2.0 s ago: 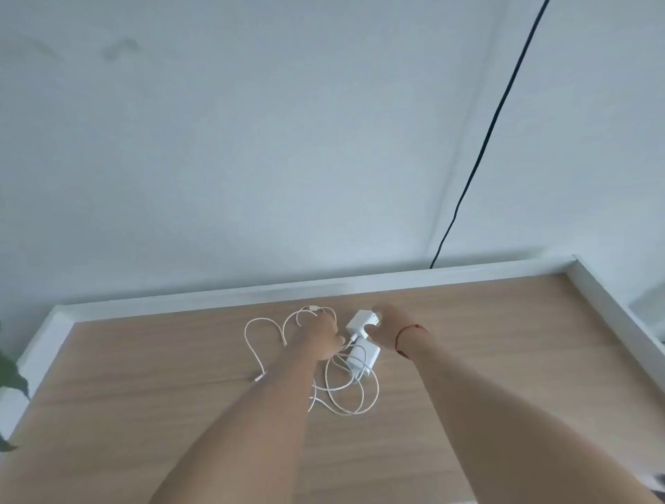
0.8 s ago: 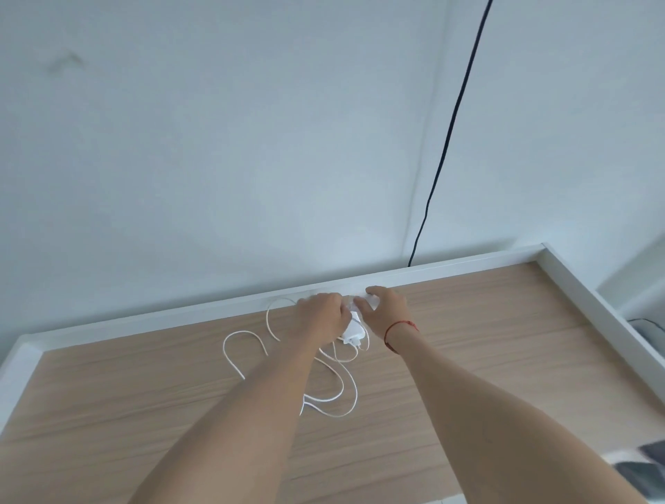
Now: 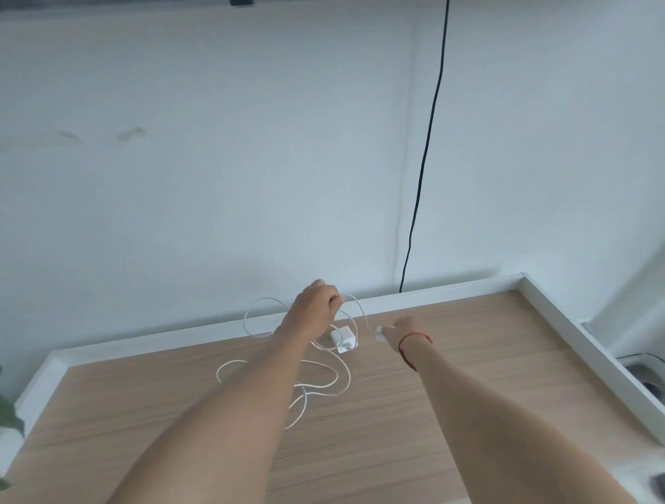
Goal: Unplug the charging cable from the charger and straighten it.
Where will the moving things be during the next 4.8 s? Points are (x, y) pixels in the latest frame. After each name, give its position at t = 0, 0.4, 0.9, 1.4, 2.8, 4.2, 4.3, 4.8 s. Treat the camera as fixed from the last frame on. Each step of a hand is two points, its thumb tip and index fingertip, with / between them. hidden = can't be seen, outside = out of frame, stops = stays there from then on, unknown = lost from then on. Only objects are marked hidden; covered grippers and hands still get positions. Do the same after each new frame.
large white charger: (382, 334) (342, 348) (372, 345) (420, 338) (374, 372) stops
small white charger: (343, 339) (341, 341) (339, 344) (337, 338) (310, 359) (314, 361) (313, 361) (299, 349)
long white charging cable: (348, 301) (354, 305) (351, 278) (345, 243) (322, 188) (319, 118) (322, 137) (302, 131)
short white charging cable: (317, 387) (327, 391) (306, 383) (297, 359) (252, 437) (242, 459) (245, 473) (248, 479)
left hand: (341, 296)/(330, 312) (349, 300)/(342, 316) (335, 286)/(318, 305) (335, 243)/(330, 259) (264, 240)/(277, 249) (258, 204)/(269, 219) (272, 194)/(283, 205) (254, 194)/(266, 208)
right hand: (383, 330)/(388, 339) (363, 308)/(355, 301) (374, 277)/(363, 280) (353, 249)/(359, 265) (363, 202)/(360, 197) (396, 115)/(398, 104) (365, 145)/(373, 90) (350, 82)/(355, 108)

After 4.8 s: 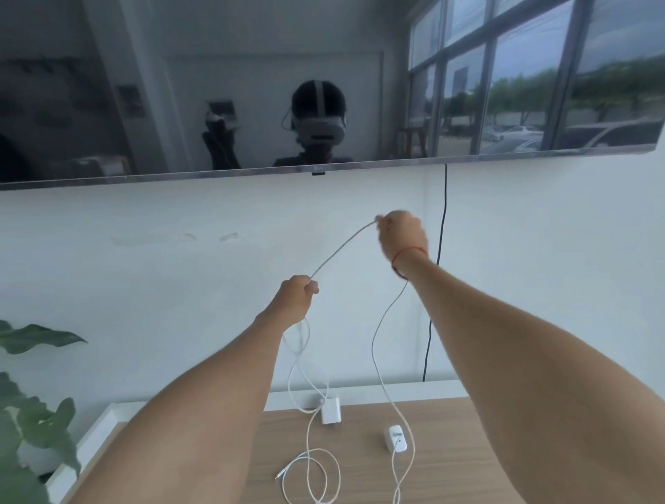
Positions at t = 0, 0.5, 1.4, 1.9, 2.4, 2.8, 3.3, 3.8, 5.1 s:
small white charger: (330, 410) (314, 427) stops
long white charging cable: (346, 243) (348, 229) (337, 241) (344, 254) (349, 248) (369, 225) (343, 250) (353, 241) (356, 400)
short white charging cable: (309, 455) (287, 442) (283, 456) stops
left hand: (308, 282)/(314, 293) (323, 240)/(329, 246) (319, 243)/(323, 253) (299, 262)/(298, 277) (301, 262)/(300, 280) (336, 251)/(333, 268) (328, 244)/(326, 261) (298, 254)/(286, 273) (341, 421)/(344, 432)
right hand: (380, 217)/(383, 230) (360, 244)/(368, 216) (351, 242)/(352, 262) (385, 239)/(386, 232) (400, 228)/(403, 248) (371, 248)/(397, 229) (356, 252)/(352, 246) (428, 240)/(422, 235) (370, 393)/(371, 401)

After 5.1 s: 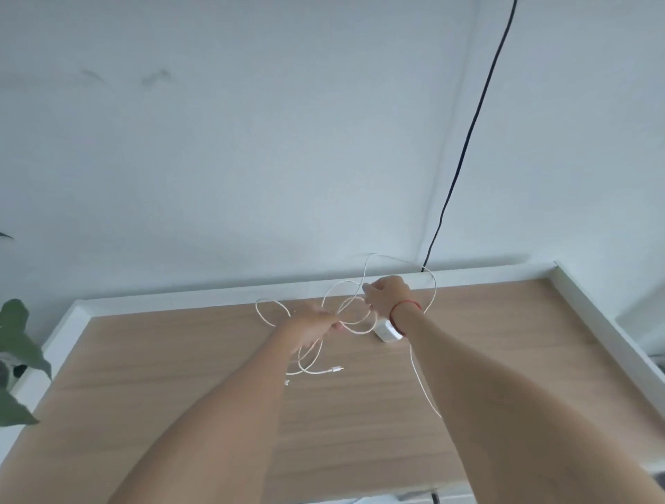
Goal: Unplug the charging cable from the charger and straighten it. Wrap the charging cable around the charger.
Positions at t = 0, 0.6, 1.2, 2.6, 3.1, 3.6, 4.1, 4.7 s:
large white charger: (388, 330) (378, 325) (488, 318) (646, 402) (637, 401) stops
long white charging cable: (353, 299) (356, 320) (442, 349) (464, 394) (499, 427) (544, 414) (496, 389) (431, 394)
left hand: (336, 321)/(339, 331) (339, 326)/(338, 338) (425, 336)/(417, 355) (463, 355)/(419, 352) (535, 418)/(517, 409) (540, 415)/(539, 429) (465, 388)/(454, 407) (409, 392)/(404, 411)
right hand: (369, 291)/(371, 300) (388, 324)/(388, 317) (486, 313)/(486, 321) (634, 414)/(613, 396) (590, 424)/(563, 411) (563, 420)/(552, 417) (606, 411)/(578, 395) (470, 398)/(468, 411)

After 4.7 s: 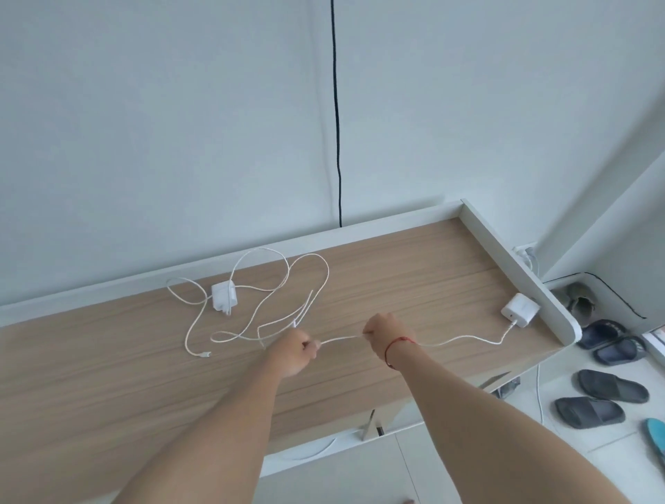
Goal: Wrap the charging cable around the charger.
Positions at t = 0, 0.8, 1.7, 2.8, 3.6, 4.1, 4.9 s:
long white charging cable: (339, 339) (285, 340) (191, 357) (112, 402) (104, 418) (99, 413) (89, 430)
left hand: (316, 341)/(313, 358) (240, 351)/(229, 372) (145, 367)/(125, 391) (7, 420)/outside outside (14, 413)/(12, 431) outside
right hand: (377, 335)/(374, 347) (316, 336)/(311, 337) (193, 349)/(192, 352) (117, 397)/(122, 398) (63, 429)/(73, 430) (75, 420)/(82, 420) (59, 442)/(72, 438)

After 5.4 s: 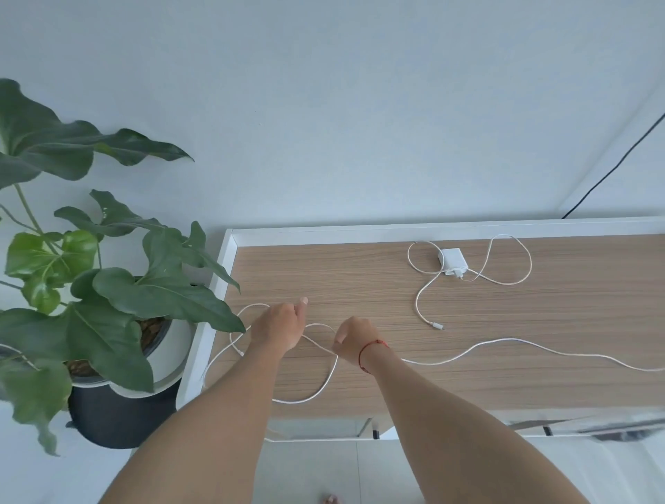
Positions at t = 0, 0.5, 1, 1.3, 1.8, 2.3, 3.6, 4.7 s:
small white charger: (453, 262) (453, 262) (458, 262) (460, 253) (462, 240) (500, 183) outside outside
long white charging cable: (321, 347) outside stops
short white charging cable: (439, 273) (439, 273) (472, 273) (468, 281) (479, 281) (509, 236) (590, 215) (633, 280)
left hand: (302, 295)/(291, 321) (372, 271)/(359, 279) (465, 241)/(464, 248) (474, 248)/(457, 244) (485, 246)/(465, 241) (514, 196)/(506, 169) (617, 200)/(606, 206) outside
right hand: (341, 344)/(337, 348) (416, 297)/(412, 284) (503, 254)/(488, 246) (519, 270)/(507, 267) (538, 266)/(525, 269) (597, 185)/(600, 197) outside outside

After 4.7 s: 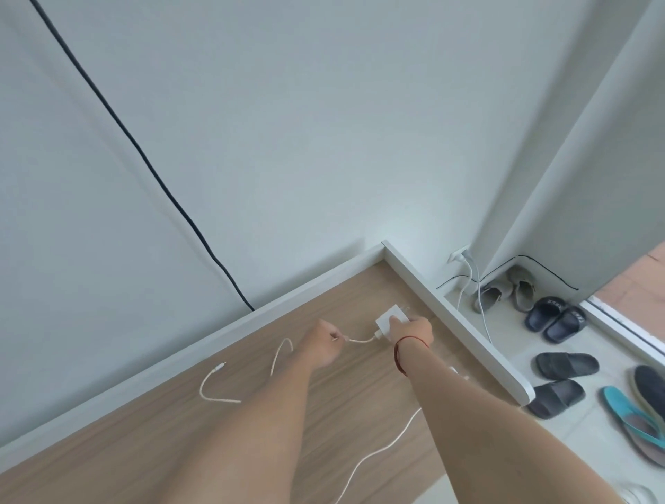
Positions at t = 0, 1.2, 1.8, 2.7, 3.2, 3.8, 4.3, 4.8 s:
small white charger: (392, 321) (421, 318) stops
short white charging cable: (345, 339) (342, 332) (308, 357) (258, 357) (243, 375) (199, 401) (115, 463) (61, 481)
left hand: (345, 336)/(342, 346) (332, 337)/(336, 357) (282, 355)/(277, 379) (228, 359)/(209, 387) (202, 389)/(182, 417) (156, 417)/(138, 447) (76, 466)/(68, 481) outside
right hand: (395, 318)/(402, 322) (363, 332)/(351, 320) (353, 336)/(340, 331) (298, 342)/(286, 340) (293, 346)/(285, 347) (247, 373)/(238, 388) (132, 446)/(131, 441) (103, 456)/(113, 454)

